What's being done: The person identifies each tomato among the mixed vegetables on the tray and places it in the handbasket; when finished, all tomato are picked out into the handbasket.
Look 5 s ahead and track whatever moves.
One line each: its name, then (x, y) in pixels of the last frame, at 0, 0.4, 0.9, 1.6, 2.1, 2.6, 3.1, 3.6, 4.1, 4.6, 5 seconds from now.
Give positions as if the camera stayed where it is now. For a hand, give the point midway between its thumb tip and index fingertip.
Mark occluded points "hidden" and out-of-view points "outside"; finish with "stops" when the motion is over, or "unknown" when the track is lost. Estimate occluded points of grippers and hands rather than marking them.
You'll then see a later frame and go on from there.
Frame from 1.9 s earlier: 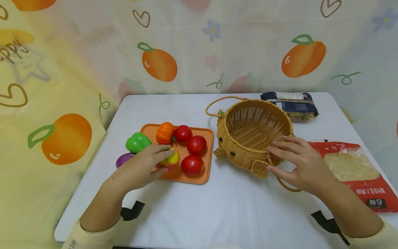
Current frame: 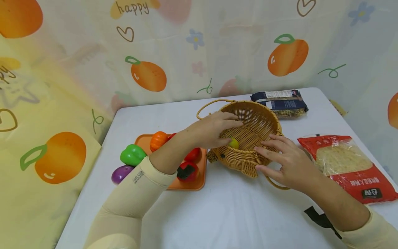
red and yellow tomato: (188, 172) (188, 172) (188, 172) (188, 173) (187, 173) (183, 163) (195, 132) (226, 123) (234, 137) (224, 134) (224, 134)
left hand: (233, 133) (216, 132) (193, 160) (188, 178) (188, 177) (184, 166) (198, 134) (227, 125) (237, 134) (223, 133) (202, 137)

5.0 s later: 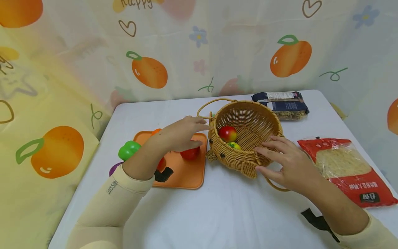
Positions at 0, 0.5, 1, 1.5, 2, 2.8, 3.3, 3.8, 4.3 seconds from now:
red and yellow tomato: (190, 151) (192, 150) (191, 152) (190, 152) (188, 134) (225, 120) (239, 133) (245, 139) (256, 144)
left hand: (203, 136) (194, 149) (192, 154) (191, 153) (189, 136) (225, 124) (240, 135) (241, 137) (231, 131)

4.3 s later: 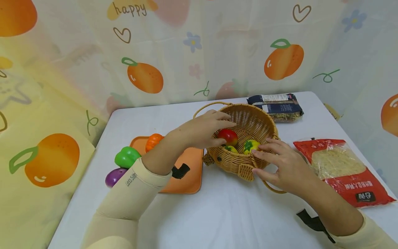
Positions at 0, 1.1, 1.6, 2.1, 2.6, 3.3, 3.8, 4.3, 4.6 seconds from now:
red and yellow tomato: hidden (176, 146) (176, 145) (178, 135) (196, 118) (235, 134) (244, 152) stops
left hand: (227, 134) (178, 148) (177, 149) (178, 139) (195, 124) (236, 137) (235, 138) (209, 136) (184, 143)

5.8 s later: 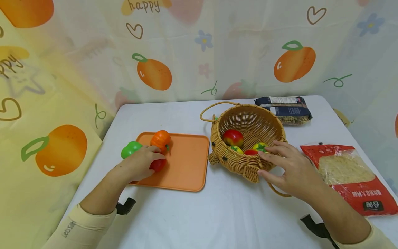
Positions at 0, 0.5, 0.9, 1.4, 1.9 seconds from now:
red and yellow tomato: (157, 163) (164, 159) (183, 139) (223, 121) (242, 134)
left hand: (156, 165) (163, 161) (181, 142) (220, 126) (242, 136)

